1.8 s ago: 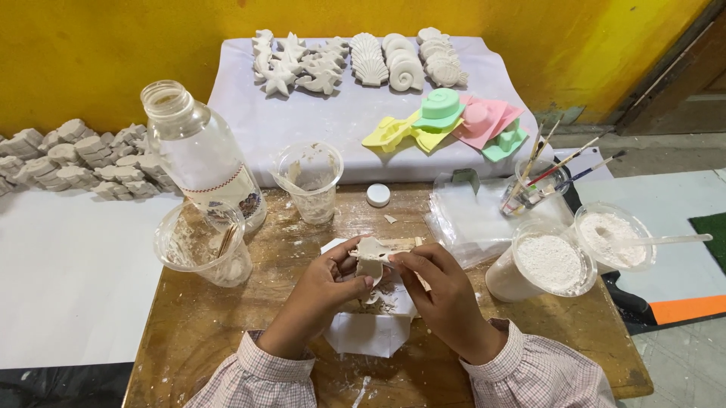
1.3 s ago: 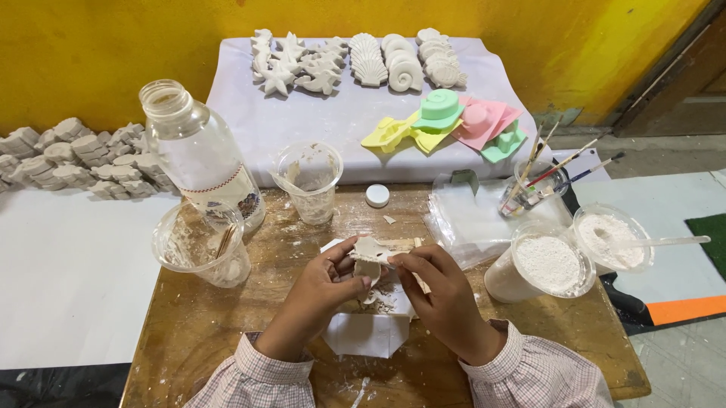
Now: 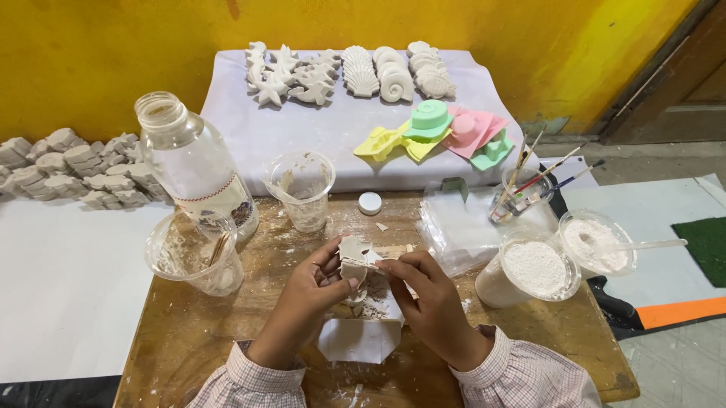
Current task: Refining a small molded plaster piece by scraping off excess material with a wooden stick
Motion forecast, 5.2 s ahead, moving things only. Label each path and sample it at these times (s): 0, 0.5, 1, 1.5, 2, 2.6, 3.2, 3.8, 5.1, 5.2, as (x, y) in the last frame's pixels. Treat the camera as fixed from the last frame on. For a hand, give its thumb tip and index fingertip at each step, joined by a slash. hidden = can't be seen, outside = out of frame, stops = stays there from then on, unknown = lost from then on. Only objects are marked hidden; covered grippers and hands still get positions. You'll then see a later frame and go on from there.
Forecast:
wooden scraping stick: (363, 264) (362, 272) (384, 261) (402, 276) (386, 256) (377, 263) (376, 263) (372, 273) (371, 280) (372, 281)
left hand: (358, 284)/(343, 236) (357, 284)/(345, 236) (355, 285)/(341, 234) (349, 279)/(333, 230) (356, 284)/(343, 236) (356, 284)/(342, 232) (355, 284)/(343, 234) (355, 285)/(342, 234) (351, 270)/(347, 232) (351, 270)/(348, 232)
right hand: (390, 278)/(379, 262) (389, 286)/(378, 271) (397, 276)/(390, 264) (410, 286)/(394, 282) (401, 284)/(394, 248) (393, 280)/(382, 260) (393, 283)/(380, 264) (393, 283)/(382, 268) stops

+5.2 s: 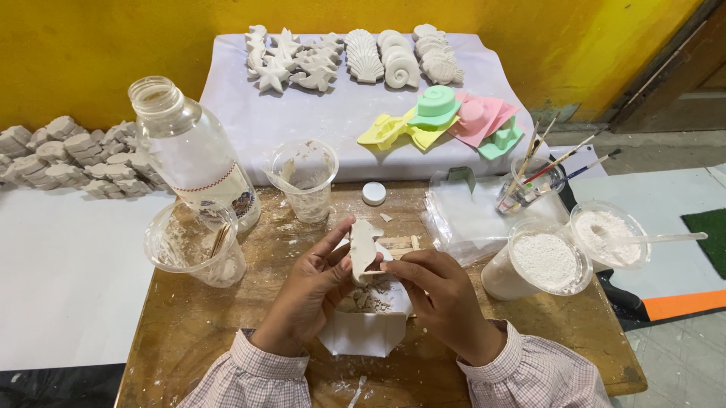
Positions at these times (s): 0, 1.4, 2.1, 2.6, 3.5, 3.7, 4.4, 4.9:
white plaster seahorse: (363, 248) (376, 268) (364, 250) stops
wooden scraping stick: (375, 272) (387, 287) (386, 259) (385, 251) (385, 250) (376, 273) (379, 260) (380, 260)
left hand: (354, 261)/(351, 222) (365, 274)/(375, 237) (356, 265)/(352, 220) stops
right hand: (398, 273)/(387, 264) (417, 263)/(395, 274) (402, 273)/(397, 257) (403, 271)/(395, 254) (403, 273)/(396, 256) (396, 282)/(387, 266) (403, 275)/(393, 258) (402, 276)/(391, 259)

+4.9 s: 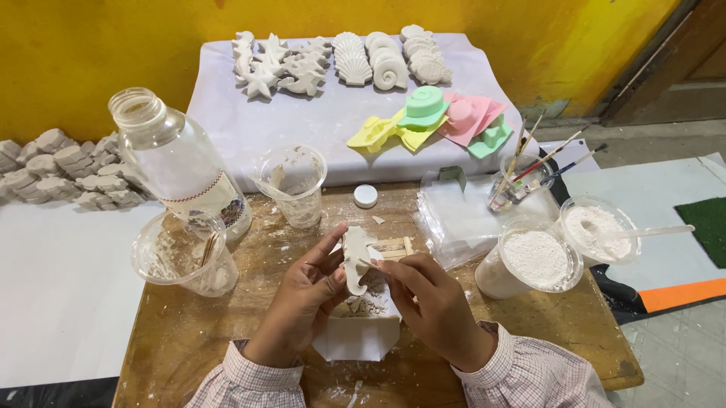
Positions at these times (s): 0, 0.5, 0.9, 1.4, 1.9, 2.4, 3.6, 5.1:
white plaster seahorse: (356, 257) (356, 256) (355, 255) (356, 256) (360, 261) (360, 262) (367, 283) (362, 278)
wooden scraping stick: (370, 264) (368, 269) (367, 273) (368, 268) (373, 265) (381, 261) (391, 250) (392, 271)
left hand: (348, 273)/(343, 226) (347, 272)/(344, 226) (346, 271)/(340, 225) (347, 273)/(342, 226) (349, 278)/(350, 231) (349, 279)/(347, 230) (352, 289)/(365, 250) (348, 285)/(362, 247)
right hand: (392, 280)/(381, 263) (389, 280)/(380, 265) (387, 283)/(377, 269) (390, 280)/(381, 265) (396, 270)/(389, 260) (399, 268)/(392, 255) (411, 257)/(405, 244) (417, 258)/(404, 259)

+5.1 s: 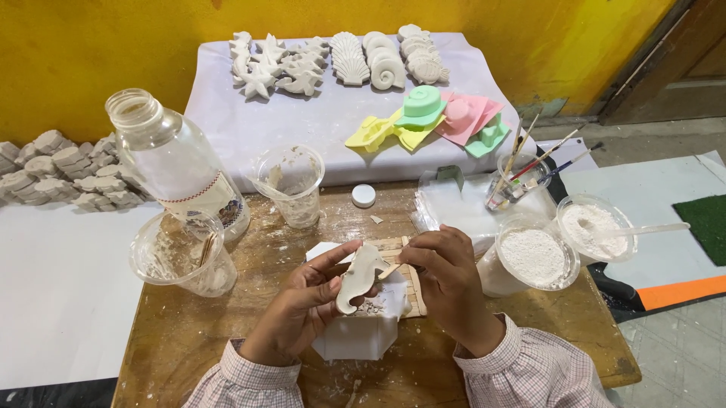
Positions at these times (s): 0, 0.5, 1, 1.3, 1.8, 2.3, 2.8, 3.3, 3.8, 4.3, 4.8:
white plaster seahorse: (360, 277) (358, 274) (364, 282) (370, 291) (367, 275) (347, 260) (360, 273) stops
wooden scraping stick: (389, 270) (386, 266) (413, 239) (416, 256) (411, 268) (385, 262) (381, 265) (381, 265) (376, 269) (377, 278) (376, 276)
left hand: (346, 283)/(360, 246) (343, 282)/(356, 244) (352, 289)/(359, 256) (355, 290)/(370, 265) (375, 296)/(363, 257) (331, 257)/(358, 251) (340, 266)/(364, 247) (343, 270)/(357, 247) (349, 271)/(361, 249) stops
right hand: (414, 256)/(402, 258) (411, 257)/(400, 257) (412, 258)/(405, 241) (386, 276)/(381, 265) (388, 271)/(389, 282) (402, 273)/(390, 257) (403, 274)/(394, 261) (401, 274)/(393, 261) (407, 270)/(392, 261) (414, 268)/(392, 269) (412, 268)/(392, 269)

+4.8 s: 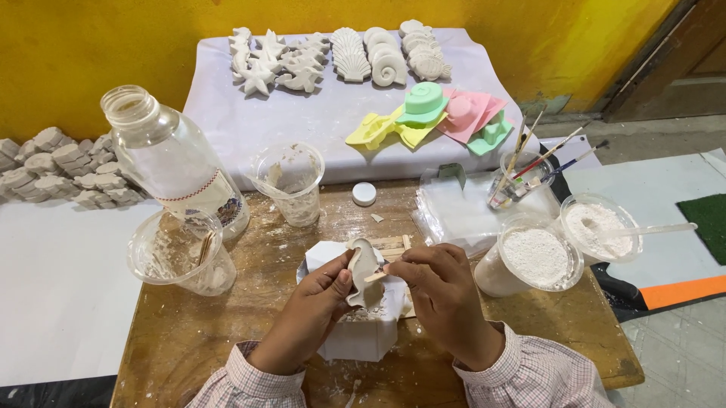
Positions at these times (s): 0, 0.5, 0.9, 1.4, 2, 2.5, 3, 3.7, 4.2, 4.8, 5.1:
white plaster seahorse: (363, 273) (357, 267) (353, 266) (347, 260) (350, 264) (365, 290) (359, 285) (356, 282) (356, 281) (362, 286) (369, 301)
left hand: (350, 270)/(366, 252) (347, 270)/(359, 248) (340, 265)/(352, 246) (334, 262)/(344, 240) (336, 264)/(348, 240) (352, 278)/(375, 260) (347, 276)/(366, 257) (343, 273)/(361, 254) (342, 274)/(360, 254) (348, 279)/(368, 261) (357, 290)/(377, 260)
right hand: (413, 268)/(393, 269) (412, 271)/(391, 271) (405, 270)/(391, 269) (400, 276)/(386, 268) (410, 279)/(389, 271) (402, 271)/(393, 258) (404, 272)/(390, 262) (403, 272)/(391, 261) (402, 275)/(390, 267) (404, 274)/(397, 262) (416, 267)/(400, 258)

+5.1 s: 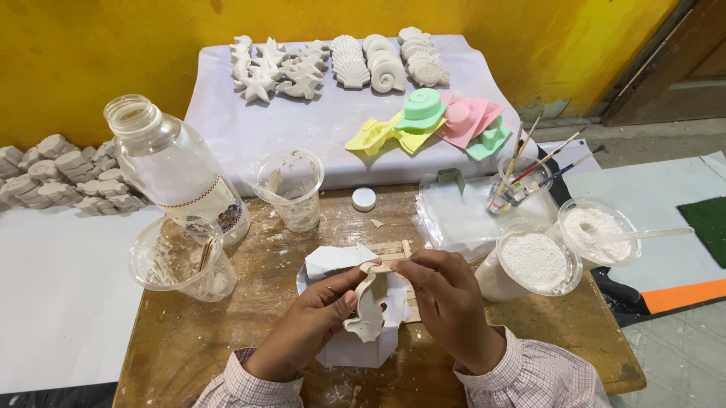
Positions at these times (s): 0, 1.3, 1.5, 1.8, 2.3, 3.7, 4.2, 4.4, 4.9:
white plaster seahorse: (369, 306) (351, 283) (353, 283) (351, 283) (353, 284) (354, 296) (355, 302) (354, 310) (349, 299)
left hand: (357, 295)/(377, 266) (339, 275)/(345, 240) (339, 275)/(343, 239) (338, 275)/(343, 240) (339, 276)/(343, 242) (347, 277)/(365, 263) (351, 281)/(371, 269) (354, 287)/(376, 272) (345, 280)/(365, 266)
right hand: (415, 273)/(399, 264) (402, 271)/(397, 258) (405, 268)/(397, 257) (404, 272)/(398, 261) (403, 272)/(396, 263) (403, 274)/(395, 262) (404, 271)/(397, 262) (398, 278)/(389, 267) (396, 277)/(388, 269)

